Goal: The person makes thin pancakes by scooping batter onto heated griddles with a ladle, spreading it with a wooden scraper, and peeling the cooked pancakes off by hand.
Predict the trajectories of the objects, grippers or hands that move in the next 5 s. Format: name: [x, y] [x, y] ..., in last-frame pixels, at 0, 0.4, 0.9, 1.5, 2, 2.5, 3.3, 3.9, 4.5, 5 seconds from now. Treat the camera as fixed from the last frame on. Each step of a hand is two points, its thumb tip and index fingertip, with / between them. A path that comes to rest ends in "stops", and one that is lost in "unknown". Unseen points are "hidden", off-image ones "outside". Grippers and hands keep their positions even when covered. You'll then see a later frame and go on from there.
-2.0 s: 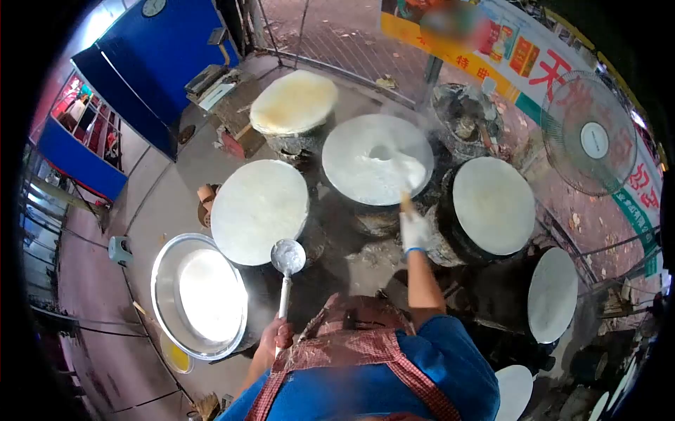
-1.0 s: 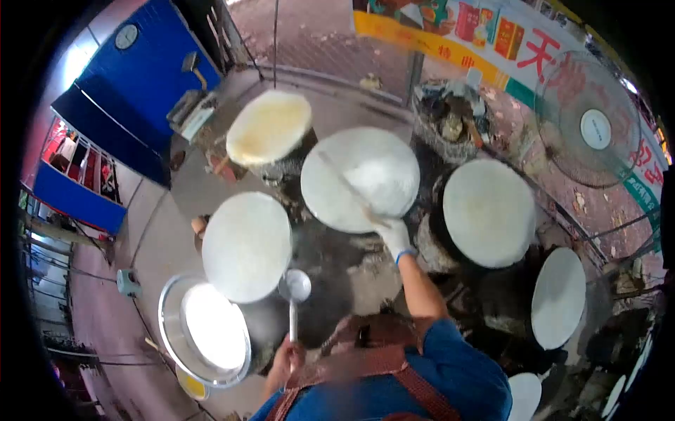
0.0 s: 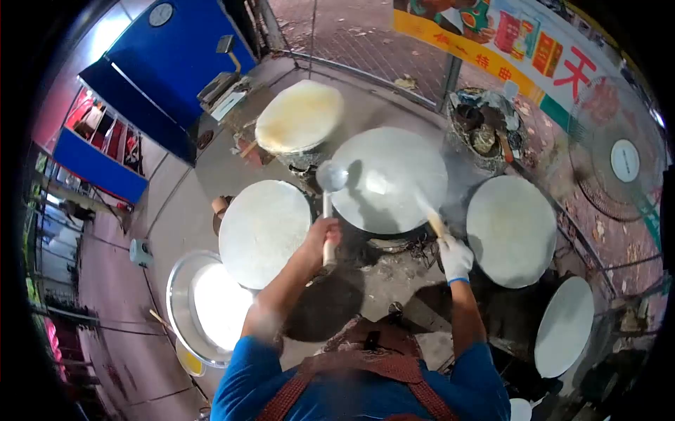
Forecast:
metal ladle with white handle: [328, 204] [326, 227] [341, 278] [389, 328] [345, 348] [274, 354] [249, 328] [212, 345] [233, 345] [140, 354]
long wooden scraper: [430, 214] [389, 227] [440, 246] [484, 277] [508, 198] [317, 143] [336, 102] [215, 217] [220, 324] [184, 319]
thin round cooked pancake: [512, 230] [512, 230] [512, 230] [512, 230] [515, 207] [432, 140] [299, 117] stops
left hand: [336, 220]/[329, 225] [333, 243]/[332, 250] [327, 307]/[332, 298] [375, 340]/[382, 343] [337, 362]/[331, 374] [279, 369]/[277, 376] [255, 344]/[256, 334] [224, 357]/[222, 349] [234, 347]/[238, 348] [144, 357]/[145, 357]
right hand: [443, 240]/[447, 236] [411, 275]/[416, 270] [439, 277]/[449, 278] [517, 320]/[525, 310] [562, 228]/[562, 222] [359, 104]/[366, 94] [321, 119]/[325, 117] [244, 214]/[245, 204] [229, 324]/[235, 315] [206, 329]/[204, 319]

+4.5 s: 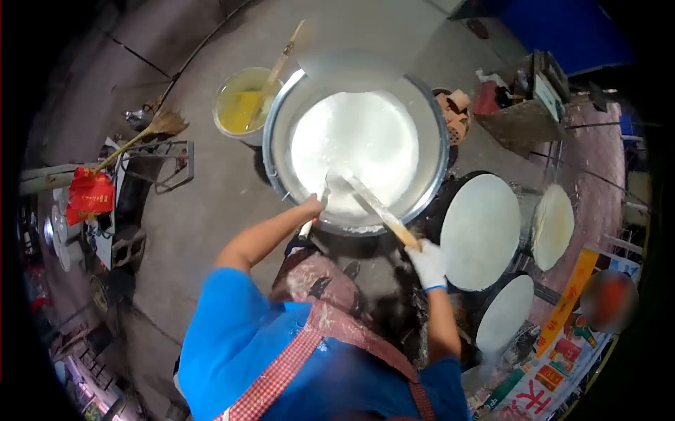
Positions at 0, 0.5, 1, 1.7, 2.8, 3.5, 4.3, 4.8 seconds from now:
metal ladle with white handle: [323, 198] [408, 245] [434, 269] [459, 406] [483, 385] [477, 375] [455, 362] [452, 361]
long wooden scraper: [382, 213] [454, 260] [440, 267] [415, 408] [464, 408] [462, 411] [467, 408] [471, 400]
left hand: [324, 204]/[321, 206] [405, 262]/[397, 251] [422, 282]/[411, 279] [458, 401]/[454, 408] [473, 378]/[484, 381] [465, 371]/[477, 374] [446, 367]/[446, 363] [438, 372]/[441, 362]
right hand: [406, 250]/[415, 251] [450, 301]/[462, 294] [434, 317]/[431, 314] outside [450, 410]/[446, 410] [444, 415]/[444, 412] [449, 417]/[448, 415] [450, 416]/[450, 413]

